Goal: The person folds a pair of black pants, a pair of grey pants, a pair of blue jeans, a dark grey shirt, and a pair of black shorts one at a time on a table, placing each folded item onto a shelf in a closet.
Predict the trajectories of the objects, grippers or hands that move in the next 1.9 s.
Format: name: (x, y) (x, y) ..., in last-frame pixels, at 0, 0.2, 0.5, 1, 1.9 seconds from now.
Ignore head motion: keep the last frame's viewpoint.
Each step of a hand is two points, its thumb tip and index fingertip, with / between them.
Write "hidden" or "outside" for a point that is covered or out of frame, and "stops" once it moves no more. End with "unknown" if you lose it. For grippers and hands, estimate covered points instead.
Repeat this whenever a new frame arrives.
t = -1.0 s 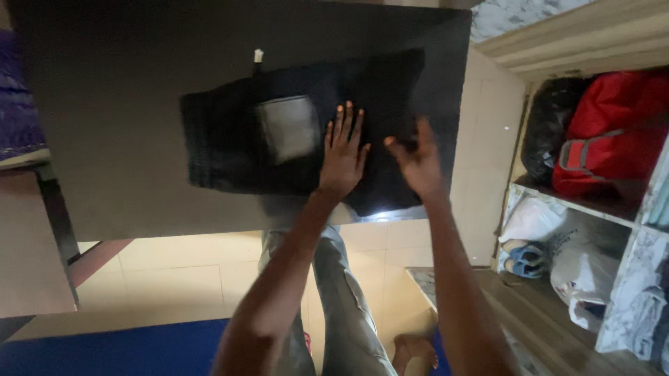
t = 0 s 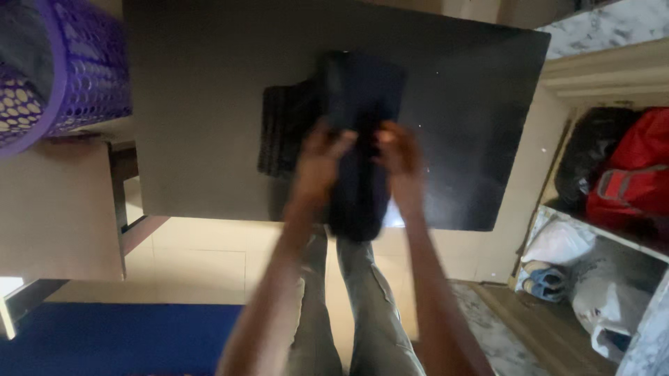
black shorts with grey pocket: (340, 136) (360, 137) (361, 130) (520, 165) (357, 129)
left hand: (343, 143)/(335, 122) (422, 134)/(418, 120) (410, 137)/(425, 135) (422, 149)/(436, 139) (294, 135)/(277, 113)
right hand: (384, 142)/(383, 126) (441, 149)/(447, 139) (442, 152)/(466, 143) (575, 202)/(594, 191) (335, 136)/(340, 132)

